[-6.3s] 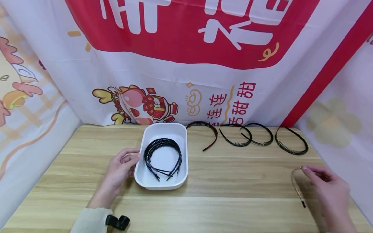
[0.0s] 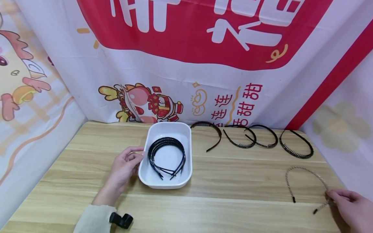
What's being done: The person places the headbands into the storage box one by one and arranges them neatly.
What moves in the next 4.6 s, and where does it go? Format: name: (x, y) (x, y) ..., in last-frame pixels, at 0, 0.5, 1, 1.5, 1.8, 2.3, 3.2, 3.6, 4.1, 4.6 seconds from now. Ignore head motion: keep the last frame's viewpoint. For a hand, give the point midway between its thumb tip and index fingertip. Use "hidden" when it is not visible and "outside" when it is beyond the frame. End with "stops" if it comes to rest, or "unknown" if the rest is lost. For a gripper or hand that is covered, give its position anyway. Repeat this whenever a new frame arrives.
thin gold beaded headband: (301, 168) (301, 167) (299, 166) (298, 167) (295, 168) (291, 167) (285, 163) (281, 161) (275, 159) (269, 157)
right hand: (326, 192) (325, 187) (325, 185) (322, 184) (318, 185) (312, 184) (303, 182) (298, 181) (291, 179) (286, 177)

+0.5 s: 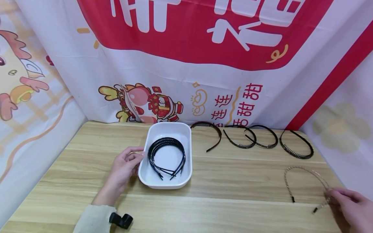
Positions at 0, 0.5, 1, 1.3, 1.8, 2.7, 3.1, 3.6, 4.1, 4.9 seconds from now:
thin gold beaded headband: (301, 167) (299, 167) (298, 168) (295, 169) (292, 167) (285, 164) (281, 162) (275, 160) (269, 157) (252, 142)
right hand: (326, 188) (325, 186) (322, 185) (318, 185) (312, 185) (303, 182) (298, 181) (291, 179) (286, 177) (269, 163)

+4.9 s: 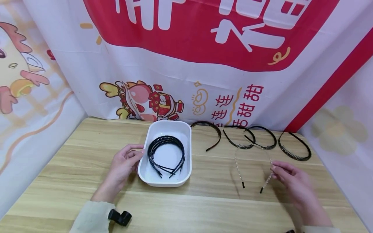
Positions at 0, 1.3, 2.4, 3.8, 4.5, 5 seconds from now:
thin gold beaded headband: (252, 143) (204, 127) (187, 127) (171, 130) (167, 132) (166, 133)
right hand: (268, 164) (220, 147) (204, 143) (185, 142) (179, 143) (179, 144)

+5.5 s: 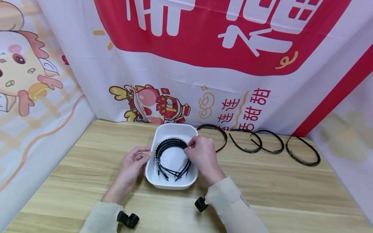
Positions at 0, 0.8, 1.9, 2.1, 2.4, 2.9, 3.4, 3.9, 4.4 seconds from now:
right hand: (185, 148) (184, 145) (192, 145) (196, 145) (205, 143) (217, 142) (222, 142) stops

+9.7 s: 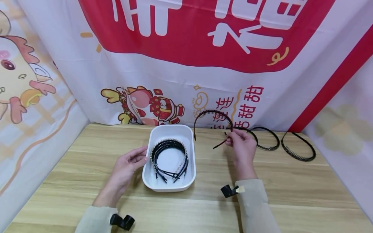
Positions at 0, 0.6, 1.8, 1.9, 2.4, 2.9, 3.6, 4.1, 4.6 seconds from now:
dark red toothed headband: (212, 111) (198, 114) (173, 128) (172, 129) (169, 132) (169, 133) (169, 135) stops
right hand: (227, 131) (213, 133) (189, 140) (188, 140) (184, 141) stops

